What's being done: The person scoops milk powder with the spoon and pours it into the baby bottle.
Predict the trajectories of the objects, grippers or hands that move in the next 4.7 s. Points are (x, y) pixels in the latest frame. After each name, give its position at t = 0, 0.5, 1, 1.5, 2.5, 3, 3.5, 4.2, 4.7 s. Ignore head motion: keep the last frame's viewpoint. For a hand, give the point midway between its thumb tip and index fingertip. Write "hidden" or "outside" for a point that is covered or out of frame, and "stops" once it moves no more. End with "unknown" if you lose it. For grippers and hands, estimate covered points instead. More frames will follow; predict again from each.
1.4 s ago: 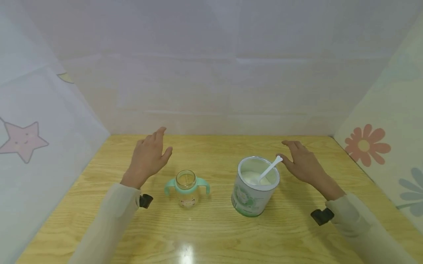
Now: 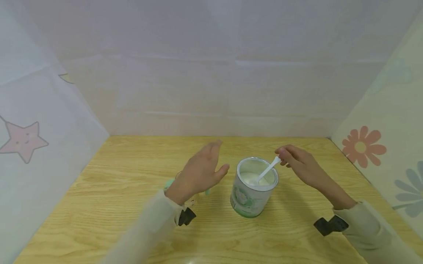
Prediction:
white plastic measuring spoon: (266, 171) (266, 171) (264, 174) (258, 170) (254, 178) (256, 175) (259, 173) (263, 172) (264, 168)
left hand: (228, 153) (247, 170) (256, 181) stops
right hand: (283, 153) (279, 164) (274, 167) (267, 168) (262, 175) (262, 168) (264, 165) (268, 163) (269, 156)

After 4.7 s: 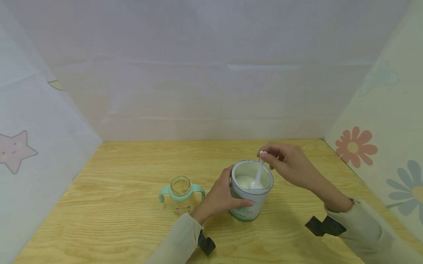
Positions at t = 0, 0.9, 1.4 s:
white plastic measuring spoon: (260, 171) (257, 160) (248, 156)
left hand: (252, 184) (243, 181) (230, 176)
right hand: (264, 158) (261, 142) (251, 138)

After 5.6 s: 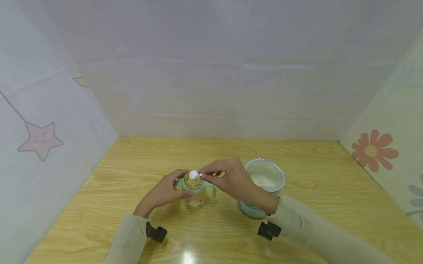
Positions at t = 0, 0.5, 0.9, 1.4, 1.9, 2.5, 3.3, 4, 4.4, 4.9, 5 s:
white plastic measuring spoon: (198, 175) (198, 182) (197, 181) (202, 176) (217, 169) (242, 164) (263, 166) (266, 171) (265, 173) (263, 177) (264, 178)
left hand: (197, 184) (197, 184) (197, 183) (199, 180) (206, 175) (218, 174) (241, 173) (257, 180) (260, 183) stops
right hand: (203, 177) (206, 188) (207, 191) (211, 182) (225, 173) (251, 169) (272, 168) (275, 168) (274, 170) (270, 171) (269, 171)

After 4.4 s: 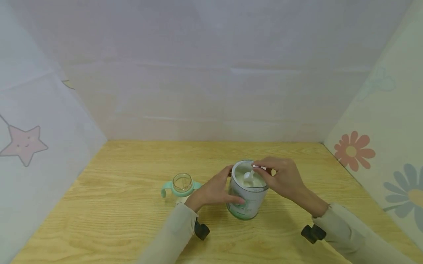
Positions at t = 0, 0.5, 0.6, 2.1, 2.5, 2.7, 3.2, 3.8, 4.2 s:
white plastic measuring spoon: (251, 173) (249, 178) (250, 178) (255, 174) (256, 174) (256, 172) (258, 164) (256, 158) (247, 155)
left hand: (247, 183) (248, 183) (248, 183) (247, 183) (247, 183) (247, 183) (247, 183) (240, 177) (228, 170)
right hand: (259, 170) (255, 171) (255, 171) (261, 161) (263, 161) (264, 159) (264, 150) (261, 141) (253, 137)

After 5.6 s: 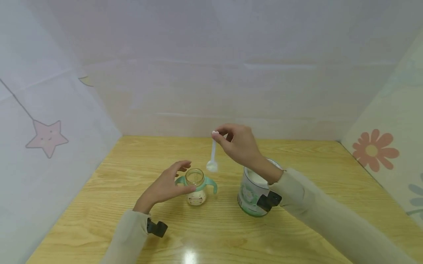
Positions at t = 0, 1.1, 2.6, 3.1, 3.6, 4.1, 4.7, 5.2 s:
white plastic measuring spoon: (213, 152) (196, 160) (197, 177) (199, 174) (214, 166) (227, 162) (240, 161) (249, 159)
left hand: (198, 175) (197, 179) (199, 182) (199, 180) (204, 174) (211, 171) (221, 169) (236, 170)
right hand: (217, 135) (200, 149) (204, 182) (206, 179) (221, 169) (235, 165) (247, 164) (258, 161)

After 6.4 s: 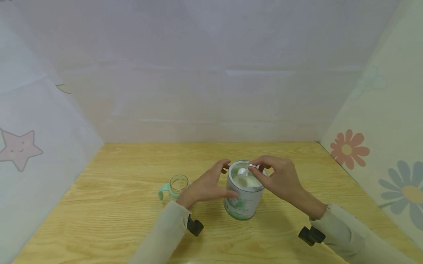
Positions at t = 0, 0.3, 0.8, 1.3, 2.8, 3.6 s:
white plastic measuring spoon: (247, 169) (246, 172) (244, 176) (245, 178) (250, 175) (252, 174)

